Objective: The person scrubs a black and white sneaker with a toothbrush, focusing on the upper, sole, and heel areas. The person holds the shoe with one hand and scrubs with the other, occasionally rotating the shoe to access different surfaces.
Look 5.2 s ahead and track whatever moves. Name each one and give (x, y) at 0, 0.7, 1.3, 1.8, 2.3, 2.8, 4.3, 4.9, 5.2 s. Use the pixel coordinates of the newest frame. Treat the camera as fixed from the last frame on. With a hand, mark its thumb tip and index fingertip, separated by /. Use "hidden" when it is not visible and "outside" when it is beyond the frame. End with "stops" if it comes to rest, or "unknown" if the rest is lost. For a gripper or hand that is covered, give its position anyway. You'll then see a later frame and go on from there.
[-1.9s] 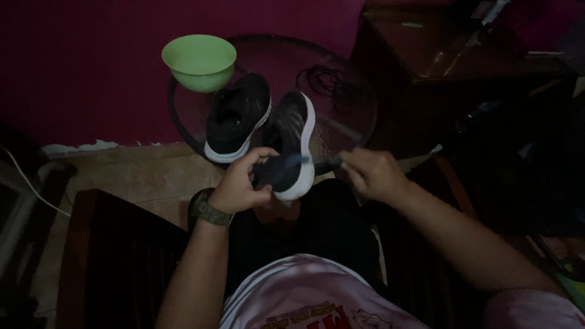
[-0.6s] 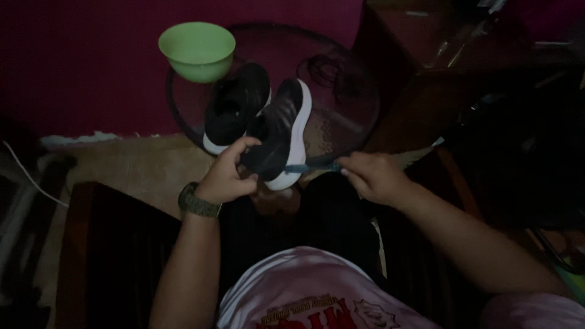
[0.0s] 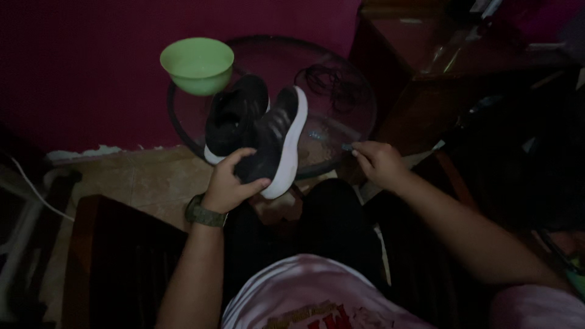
black and white sneaker: (276, 143) (273, 140) (279, 140) (296, 151) (305, 150) (307, 151) (306, 145) stops
blue toothbrush: (336, 143) (323, 144) (304, 168) (330, 147) (332, 138) (342, 134) (350, 124) (330, 140) (331, 138)
left hand: (269, 182)/(260, 152) (263, 177)/(256, 153) (263, 179)/(259, 151) (274, 189)/(277, 161) (287, 194)/(286, 161) (294, 190)/(295, 167) (291, 187)/(292, 167) (287, 174)/(283, 150) (289, 176)/(294, 146)
right hand: (351, 159)/(347, 152) (344, 163)/(339, 157) (335, 172)/(329, 164) (349, 157)/(340, 144) (351, 158)/(344, 151) (362, 154)/(347, 138) (375, 150)/(356, 132) (354, 159)/(341, 138) (356, 152)/(342, 132)

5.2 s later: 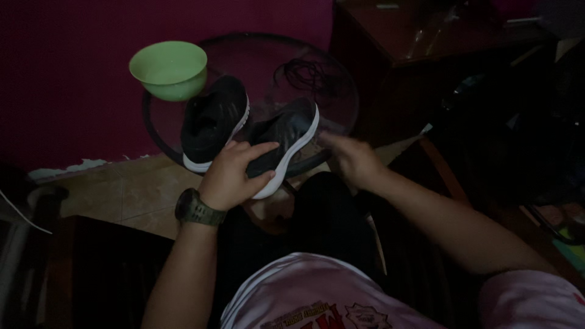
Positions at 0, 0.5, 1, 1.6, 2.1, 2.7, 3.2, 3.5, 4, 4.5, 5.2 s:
black and white sneaker: (284, 144) (285, 141) (286, 142) (280, 141) (278, 145) (272, 134) (273, 146) (273, 143) (275, 139) (265, 121) (282, 135)
blue toothbrush: (314, 133) (311, 134) (330, 113) (310, 146) (327, 121) (291, 169) (313, 135) (347, 106) (310, 138) (314, 116) (304, 143)
left hand: (272, 176)/(274, 146) (272, 173)/(268, 143) (273, 176)/(270, 146) (267, 171)/(261, 141) (260, 173)/(259, 141) (255, 161)/(248, 161) (250, 173)/(240, 172) (249, 172)/(242, 173) (261, 152)/(265, 143) (252, 132)/(256, 115) (275, 162)/(281, 128)
right hand: (341, 144)/(324, 126) (325, 157)/(315, 138) (349, 139)/(333, 119) (335, 161)/(317, 143) (341, 145)/(329, 124) (330, 171)/(304, 161) (347, 147)/(323, 133) (363, 121)/(349, 103) (343, 158)/(319, 138) (345, 147)/(331, 123) (355, 162)/(322, 138)

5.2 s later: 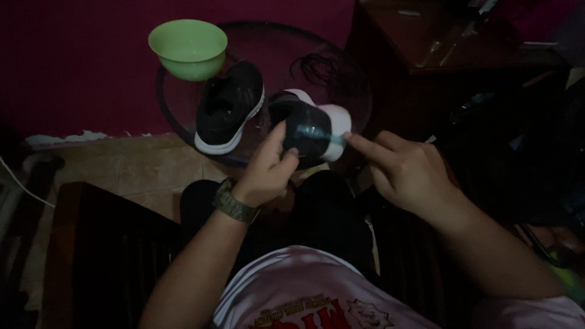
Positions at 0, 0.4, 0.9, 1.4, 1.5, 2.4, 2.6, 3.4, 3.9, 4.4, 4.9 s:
black and white sneaker: (307, 126) (306, 144) (303, 148) (303, 150) (301, 150) (287, 96) (277, 93) (274, 85) (274, 80) (280, 78) (280, 86)
blue toothbrush: (329, 136) (346, 124) (322, 150) (333, 128) (339, 123) (321, 133) (334, 124) (290, 133) (291, 143) (312, 119) (316, 119)
left hand: (297, 152)/(307, 120) (290, 165)/(302, 143) (290, 177)/(295, 150) (288, 181)/(295, 151) (287, 180)/(293, 152) (283, 92)/(272, 102) (258, 80)/(262, 85) (250, 80)/(255, 76) (247, 76)/(251, 72) (251, 63)/(259, 51) (248, 62)/(260, 54)
right hand: (377, 161)/(350, 134) (380, 153)/(356, 129) (371, 165)/(341, 142) (378, 157)/(345, 132) (379, 147)/(351, 123) (360, 158)/(333, 133) (376, 148)/(350, 121) (336, 152)/(305, 134) (336, 158)/(307, 139) (359, 147)/(330, 121) (363, 145)/(331, 122)

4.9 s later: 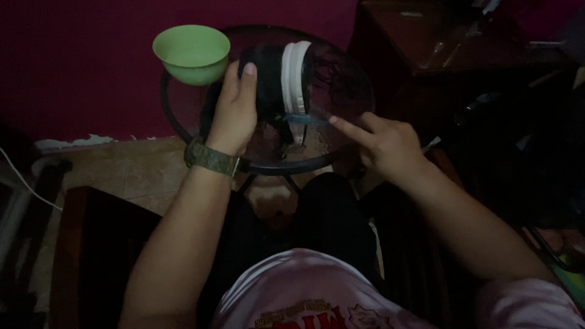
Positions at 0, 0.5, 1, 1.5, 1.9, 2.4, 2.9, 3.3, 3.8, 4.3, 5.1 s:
black and white sneaker: (280, 88) (269, 96) (251, 109) (248, 134) (254, 139) (264, 143) (267, 148) (277, 145) (284, 147) (285, 150) (291, 146)
blue toothbrush: (315, 120) (329, 121) (310, 130) (321, 133) (309, 138) (316, 139) (315, 140) (329, 133) (330, 115) (327, 123) (339, 127)
left hand: (249, 65)/(261, 57) (263, 80)/(223, 59) (251, 122)/(206, 98) (246, 164)/(196, 129) (251, 169)/(209, 134) (274, 174)/(212, 122) (269, 180)/(230, 135) (271, 180)/(239, 144) (276, 188)/(246, 141) (285, 200)/(257, 141) (277, 199)/(266, 140)
right hand: (362, 145)/(330, 123) (367, 143)/(344, 119) (318, 152)/(311, 130) (331, 156)/(324, 139) (322, 163)/(314, 147) (326, 161)/(317, 146) (329, 164)/(320, 147) (341, 155)/(332, 142) (356, 140)/(342, 121) (354, 149)/(338, 131) (364, 147)/(345, 127)

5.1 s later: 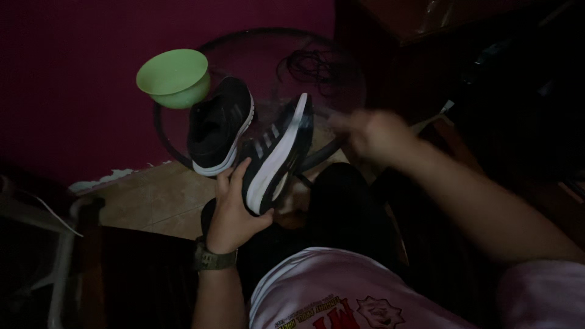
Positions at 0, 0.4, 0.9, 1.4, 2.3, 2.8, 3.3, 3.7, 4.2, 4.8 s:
black and white sneaker: (276, 155) (272, 149) (256, 139) (261, 146) (254, 144) (247, 136) (259, 137) (266, 143) (272, 141) (269, 137)
blue toothbrush: (324, 123) (307, 136) (295, 137) (312, 133) (306, 117) (308, 105) (318, 105) (319, 112) (343, 103) (313, 116)
left hand: (274, 211)/(249, 156) (263, 191)/(236, 155) (236, 179)/(224, 158) (233, 176)/(229, 157) (229, 173)/(227, 152) (221, 166)/(218, 147) (212, 162)/(243, 147) (222, 162)/(252, 154) (221, 164)/(248, 154) (223, 162)/(240, 160)
right hand: (354, 139)/(331, 122) (341, 155)/(319, 138) (331, 161)/(315, 144) (347, 147)/(329, 132) (344, 140)/(324, 123) (351, 135)/(330, 118) (347, 130)/(328, 111) (356, 135)/(331, 116) (364, 127)/(341, 104) (338, 138)/(322, 119)

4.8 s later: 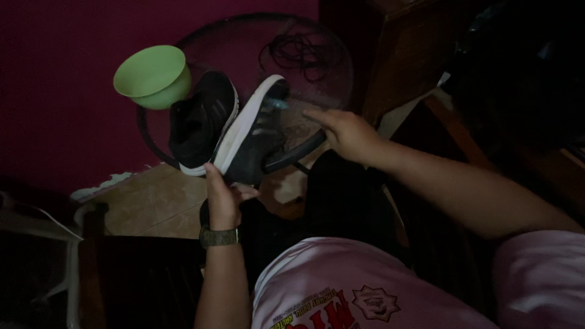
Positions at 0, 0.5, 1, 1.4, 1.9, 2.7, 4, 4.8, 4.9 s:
black and white sneaker: (253, 133) (252, 126) (245, 119) (235, 120) (243, 128) (260, 135) stops
blue toothbrush: (294, 108) (294, 110) (278, 142) (291, 98) (295, 122) (292, 122) (277, 144) (309, 102) (284, 128)
left hand: (208, 163)/(229, 159) (231, 158)/(224, 149) (222, 156)/(224, 150) (210, 160)/(217, 155) (252, 177)/(205, 161) (265, 176)/(212, 155) (263, 177)/(228, 155) (260, 181)/(241, 152) (258, 188)/(241, 153)
right hand: (322, 127)/(304, 110) (325, 136)/(300, 118) (322, 150)/(291, 137) (328, 123)/(306, 102) (318, 137)/(302, 123) (321, 136)/(296, 119) (325, 151)/(296, 139) (332, 121)/(314, 100) (321, 142)/(300, 127)

